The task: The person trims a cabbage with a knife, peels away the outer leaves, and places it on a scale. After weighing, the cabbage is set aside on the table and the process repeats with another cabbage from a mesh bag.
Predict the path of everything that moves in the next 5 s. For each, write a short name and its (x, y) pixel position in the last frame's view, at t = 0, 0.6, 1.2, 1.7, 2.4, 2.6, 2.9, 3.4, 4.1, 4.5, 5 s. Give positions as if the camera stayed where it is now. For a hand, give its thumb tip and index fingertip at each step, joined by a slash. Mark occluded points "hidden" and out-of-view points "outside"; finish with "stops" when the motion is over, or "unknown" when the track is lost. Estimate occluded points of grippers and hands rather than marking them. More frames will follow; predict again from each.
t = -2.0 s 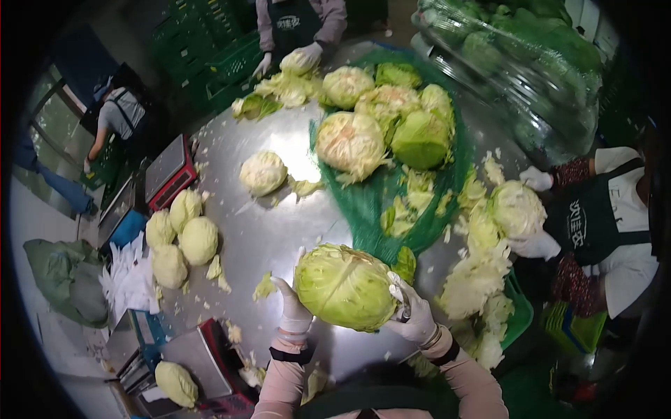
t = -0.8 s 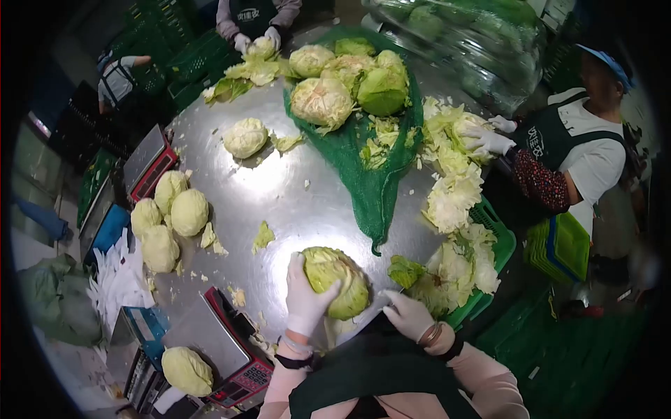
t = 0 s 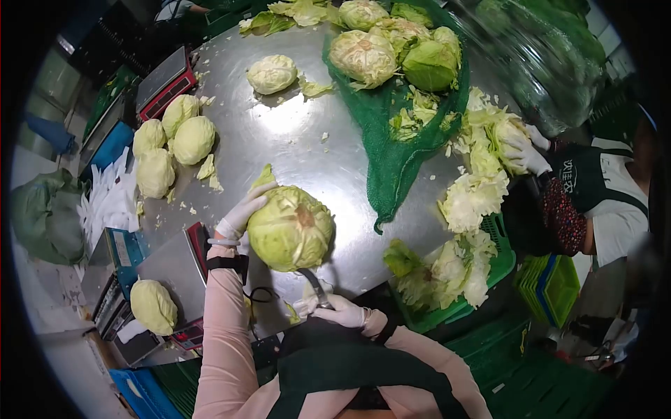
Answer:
large green cabbage: (290, 227) (295, 256) (295, 256) (295, 256) (333, 255) (343, 254) (347, 251) (340, 233) (333, 193) (313, 179) (300, 205)
knife: (316, 287) (480, 271) (479, 281) (440, 253) (372, 239) (383, 272) (381, 284) hidden hidden hidden (361, 170)
pale leaf scraps: (209, 171) (209, 171) (209, 171) (344, 245) (408, 250) (408, 250) (408, 250) (408, 250) hidden hidden hidden
left hand: (266, 199)/(276, 186) (259, 180)/(254, 165) (253, 137)/(242, 129) (284, 233)/(305, 209) (334, 266)/(301, 231) (343, 264)/(308, 236) (348, 260)/(313, 232) (336, 216)/(307, 198) (339, 186)/(304, 158) (302, 151)/(283, 140) (280, 214)/(258, 188)
right hand: (313, 314)/(307, 312) (461, 276)/(462, 269) (461, 281)/(465, 272) (422, 263)/(424, 253) (366, 266)/(371, 244) (384, 287)/(384, 264) (386, 288)/(388, 284) (377, 259)/(377, 255) (366, 221)/(367, 218) (350, 203)/(352, 201) (364, 191)/(367, 181)

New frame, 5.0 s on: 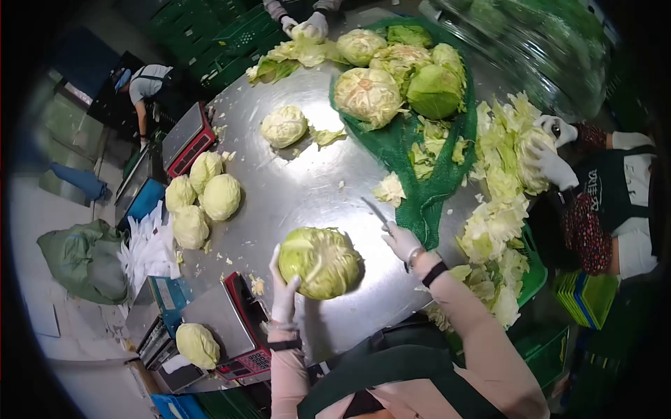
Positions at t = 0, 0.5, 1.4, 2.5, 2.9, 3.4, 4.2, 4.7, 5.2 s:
large green cabbage: (319, 262) (328, 286) (339, 306) (346, 314) (347, 312) (370, 295) (363, 298) (375, 298) (375, 296)
knife: (377, 215) (338, 241) (385, 263) hidden hidden (386, 260) (381, 288) (396, 332) (398, 320)
left hand: (300, 273)/(280, 249) (320, 303)/(286, 288) (318, 304)/(304, 276) (332, 327)/(304, 302) (330, 327)/(302, 304) (364, 324)/(347, 296) (350, 306)/(344, 275) (364, 305)/(336, 273) (365, 306)/(338, 275)
right hand: (382, 235)/(384, 224) (349, 261)/(355, 251) (386, 284)/(385, 278) (389, 316)/(392, 318) (376, 320)/(394, 298) (391, 290)/(395, 265) (385, 306)/(395, 289) (396, 339)/(397, 330) (428, 310)/(429, 300)

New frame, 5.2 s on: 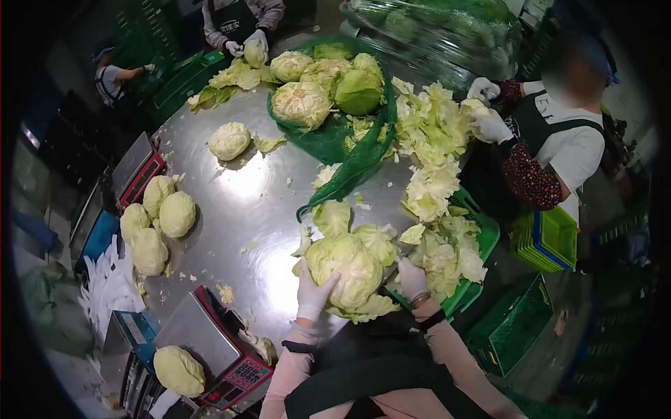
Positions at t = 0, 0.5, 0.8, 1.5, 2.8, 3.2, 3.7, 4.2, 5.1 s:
knife: (373, 278) (370, 266) (366, 234) hidden (360, 255) (350, 240) (356, 221) (364, 200) hidden
bunch of outer cabbage leaves: (344, 223) (344, 223) (344, 223) (344, 223) (344, 223) (344, 223) (326, 222) (265, 278) (265, 278)
left hand: (338, 277)/(304, 256) (336, 273)/(305, 253) (337, 274)/(303, 254) (346, 282)/(304, 276) (342, 275)/(310, 270) (342, 273)/(314, 268) (344, 276)/(306, 269) (343, 276)/(306, 268) (347, 267)/(320, 242)
right hand: (398, 264)/(395, 258) (386, 269)/(389, 269) (378, 247)/(378, 233) (365, 226)/(370, 229) (375, 253)/(384, 248) (367, 247)/(375, 241) (345, 205)/(345, 203) (372, 215)/(367, 217) (367, 283)/(376, 254)

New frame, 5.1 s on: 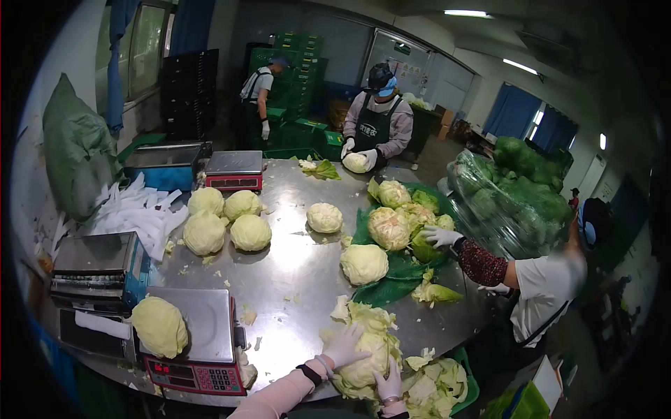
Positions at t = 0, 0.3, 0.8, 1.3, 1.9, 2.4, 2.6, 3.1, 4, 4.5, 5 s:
knife: hidden hidden hidden hidden hidden hidden hidden (376, 342) (378, 354) (380, 361) (372, 366)
left hand: (368, 354)/(358, 327) (361, 355)/(353, 329) (361, 353)/(349, 332) (337, 354)/(332, 342) (350, 359)/(328, 337) (350, 345)/(335, 329) (348, 349)/(337, 331) (348, 346)/(328, 330) (355, 360)/(347, 337) (353, 350)/(335, 331) (352, 351)/(337, 336)
right hand: (370, 374)/(389, 357) (370, 374)/(395, 360) (374, 371)/(392, 359) (367, 357)/(377, 342) (362, 337)/(364, 324) (376, 332)/(381, 328) (386, 337)/(391, 330) (388, 349)/(387, 344) (373, 322)/(371, 325) (386, 376)/(380, 376) (375, 381)/(376, 383)

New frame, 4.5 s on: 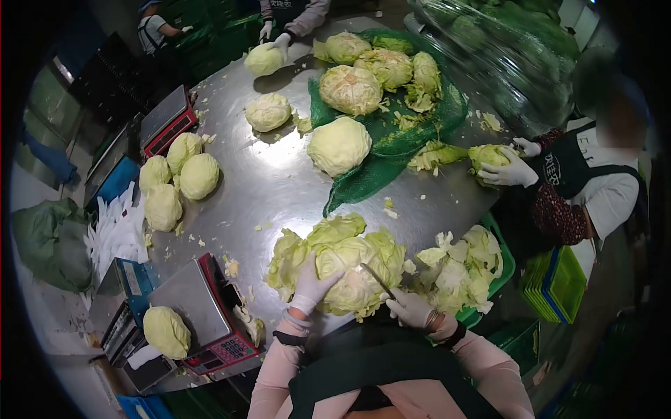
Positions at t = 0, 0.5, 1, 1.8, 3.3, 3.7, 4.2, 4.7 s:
large green cabbage: (347, 275) (347, 277) (348, 274) (352, 275) (350, 276) (351, 276) (354, 253) (326, 279)
knife: (377, 281) (372, 286) (368, 283) hidden (369, 261) (373, 235) (376, 200) (391, 188)
bunch of outer cabbage leaves: (325, 238) (325, 238) (325, 238) (325, 238) (325, 238) (325, 238) (333, 220) (352, 234)
left hand: (341, 274)/(317, 252) (340, 275)/(321, 257) (339, 272)/(319, 258) (339, 271)/(321, 257) (336, 274)/(322, 261) (336, 276)/(320, 261) (342, 276)/(321, 236) (311, 288)/(288, 263)
right hand: (387, 302)/(384, 298) (378, 307)/(382, 306) (379, 303)/(384, 301) (389, 285)/(393, 283) (389, 264)/(388, 262) (375, 248)/(375, 233) (375, 229)/(370, 223) (383, 214)/(378, 208)

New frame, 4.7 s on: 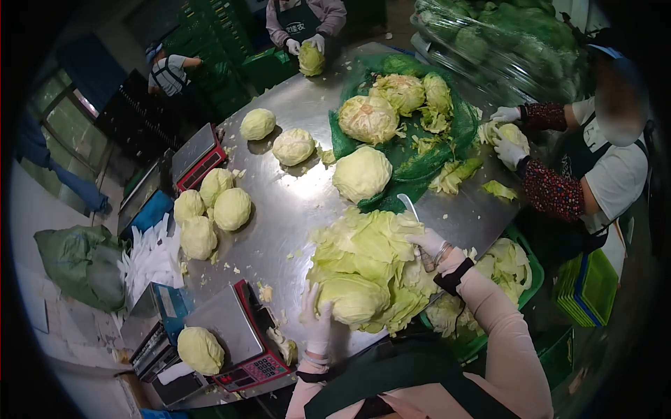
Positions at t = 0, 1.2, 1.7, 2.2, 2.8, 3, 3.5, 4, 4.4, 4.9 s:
large green cabbage: (352, 300) (305, 289) (349, 289) (350, 288) (348, 287) (349, 287) (350, 285) (348, 285) (348, 291) (334, 291)
knife: (411, 211) (438, 267) (385, 299) (372, 291) (367, 289) (368, 285) (368, 283) (380, 257) (363, 258) hidden
bunch of outer cabbage leaves: (375, 257) (416, 268) (488, 291) stops
pale cabbage leaf: hidden hidden hidden hidden hidden hidden hidden (352, 243) (364, 259) (439, 259)
left hand: (339, 308)/(317, 286) (274, 303)/(293, 285) (331, 294)/(336, 286) (336, 294)/(335, 285) (330, 290)/(338, 286) (330, 288)/(335, 282) (332, 286)/(333, 280) (328, 286)/(332, 283) (341, 293)/(335, 285) (303, 300)/(323, 283)
right hand: (404, 236)/(401, 231) (440, 284)/(443, 276) (397, 308)/(391, 313) (387, 302)/(389, 308) (377, 301)/(383, 300) (383, 294)/(390, 299) (380, 290)/(388, 298) (396, 267)/(405, 266) (357, 276)/(367, 250) (454, 245)/(446, 245)

